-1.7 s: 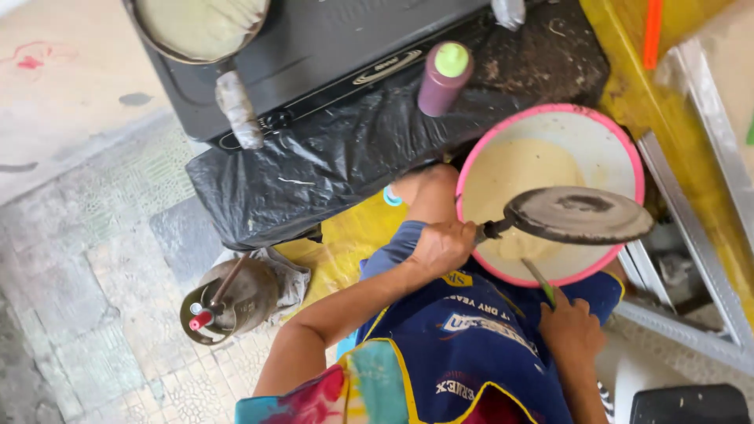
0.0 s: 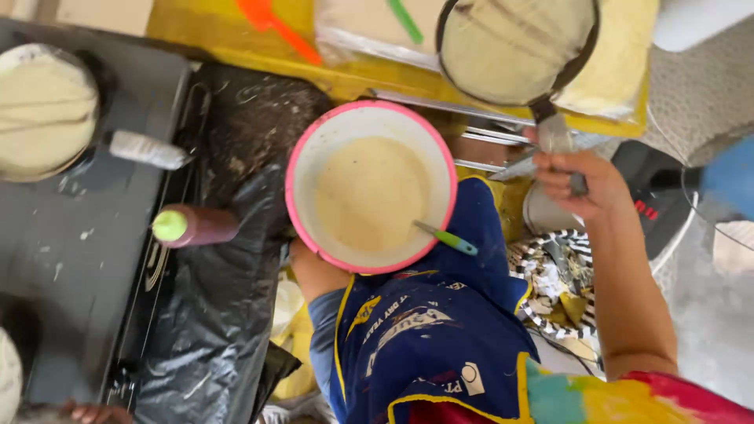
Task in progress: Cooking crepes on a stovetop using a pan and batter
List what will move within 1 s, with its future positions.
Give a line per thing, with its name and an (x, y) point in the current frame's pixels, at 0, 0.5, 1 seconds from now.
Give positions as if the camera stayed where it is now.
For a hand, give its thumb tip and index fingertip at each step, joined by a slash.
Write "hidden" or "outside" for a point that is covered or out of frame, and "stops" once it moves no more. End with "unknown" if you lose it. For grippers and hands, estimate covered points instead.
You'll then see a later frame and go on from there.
black frying pan with wrapped handle: (518, 49) (582, 19) hidden
crepe with chocolate stripes: (516, 41) (552, 55) (563, 60)
right hand: (554, 162)/(529, 138) (595, 78)/(625, 28) (619, 52)/(638, 15)

